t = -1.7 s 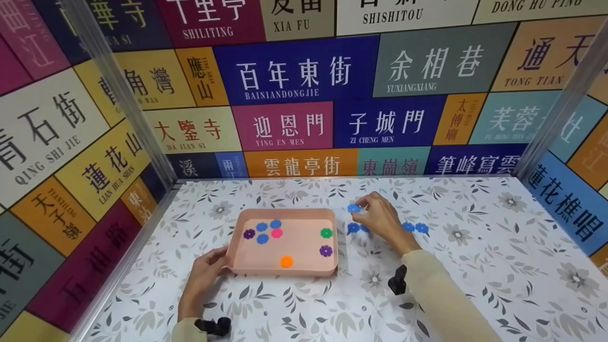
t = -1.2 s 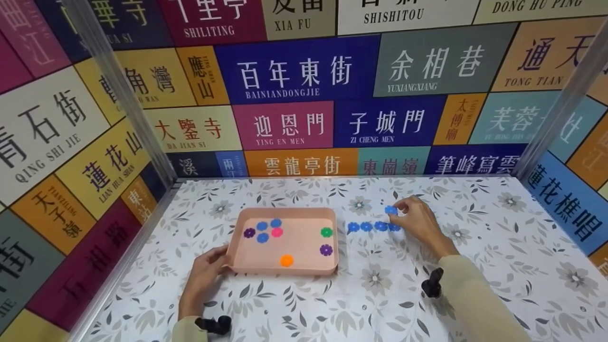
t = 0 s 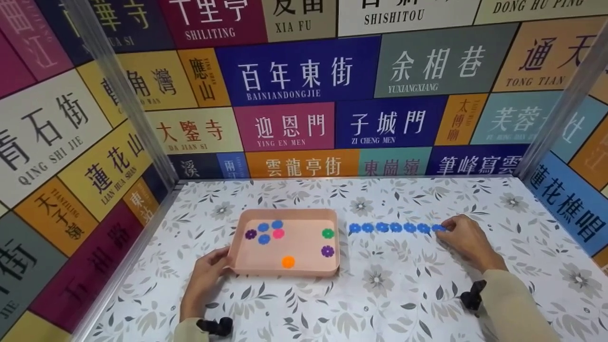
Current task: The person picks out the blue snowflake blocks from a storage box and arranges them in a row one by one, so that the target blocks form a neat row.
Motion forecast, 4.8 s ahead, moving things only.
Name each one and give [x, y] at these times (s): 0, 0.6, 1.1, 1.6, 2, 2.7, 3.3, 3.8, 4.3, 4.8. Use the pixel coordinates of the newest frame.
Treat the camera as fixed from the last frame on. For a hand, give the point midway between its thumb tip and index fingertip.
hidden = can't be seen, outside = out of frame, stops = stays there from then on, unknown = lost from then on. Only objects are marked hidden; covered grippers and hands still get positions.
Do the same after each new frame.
right hand: [444, 226] [443, 225] [415, 198] [370, 193] [339, 200] [292, 223] [272, 232] [268, 232] stops

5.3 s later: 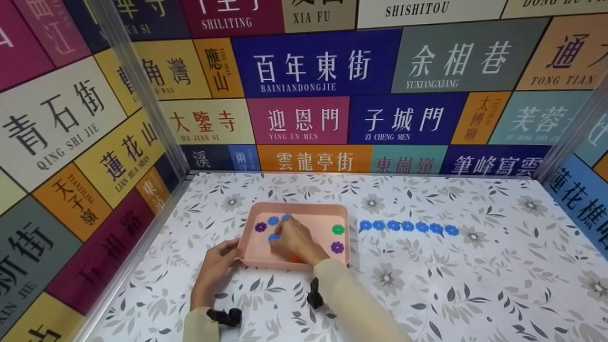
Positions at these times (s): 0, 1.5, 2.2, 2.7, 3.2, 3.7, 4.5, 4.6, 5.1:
blue snowflake block: [274, 237] [300, 222] [352, 209] [392, 214] [428, 215] [458, 224] [468, 231] stops
right hand: [281, 235] [306, 222] [357, 207] [398, 211] [433, 212] [462, 222] [472, 228] [472, 226] [448, 195]

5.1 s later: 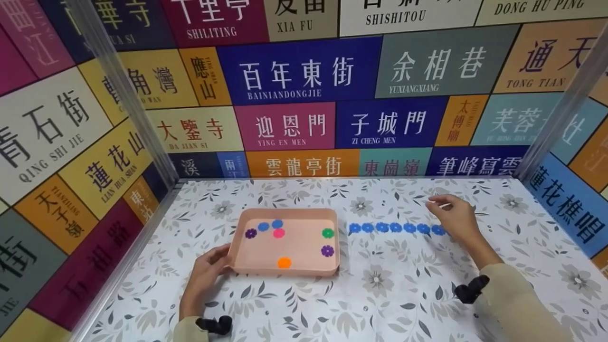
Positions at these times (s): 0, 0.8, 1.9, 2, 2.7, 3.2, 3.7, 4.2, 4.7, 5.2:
right hand: [433, 196] [354, 187] [287, 205] [286, 206] [270, 217] [268, 221] [269, 224] [269, 225] stops

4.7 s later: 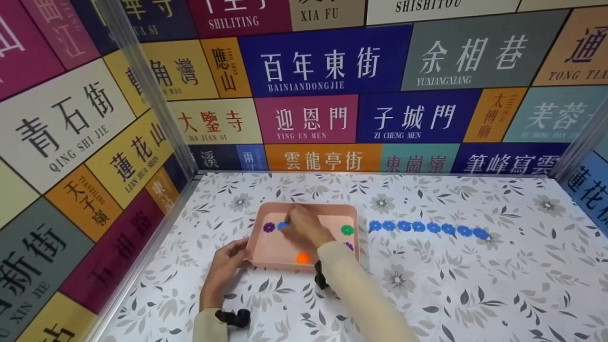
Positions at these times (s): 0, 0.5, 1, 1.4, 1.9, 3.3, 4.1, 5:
blue snowflake block: [282, 226] [282, 226] [281, 226] [282, 229] [282, 231] [322, 217] [376, 211] [444, 194]
right hand: [289, 223] [289, 224] [287, 223] [286, 227] [285, 228] [327, 214] [379, 207] [450, 190]

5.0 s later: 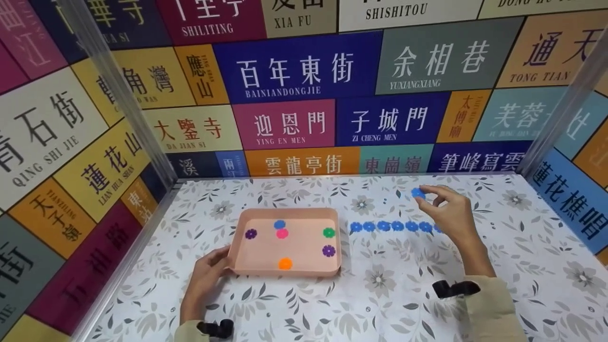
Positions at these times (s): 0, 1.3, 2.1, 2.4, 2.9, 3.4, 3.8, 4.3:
blue snowflake block: [418, 193] [468, 222] [470, 228] stops
right hand: [424, 189] [472, 216] [474, 225] [475, 224] [461, 196] [413, 187] [367, 193] [312, 203]

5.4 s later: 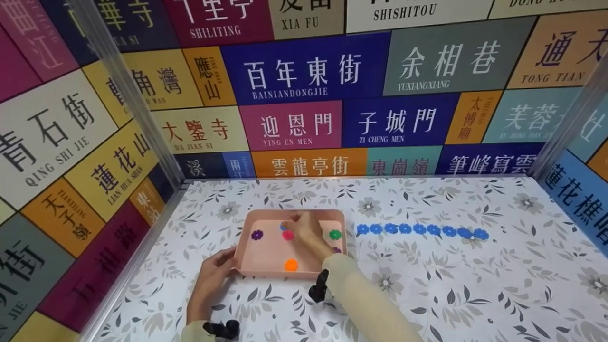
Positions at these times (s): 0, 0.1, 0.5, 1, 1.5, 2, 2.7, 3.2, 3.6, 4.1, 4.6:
right hand: [292, 215] [291, 219] [289, 220] [291, 223] [292, 223] [292, 228] [288, 223] [288, 224] [290, 227] [288, 230] [287, 219]

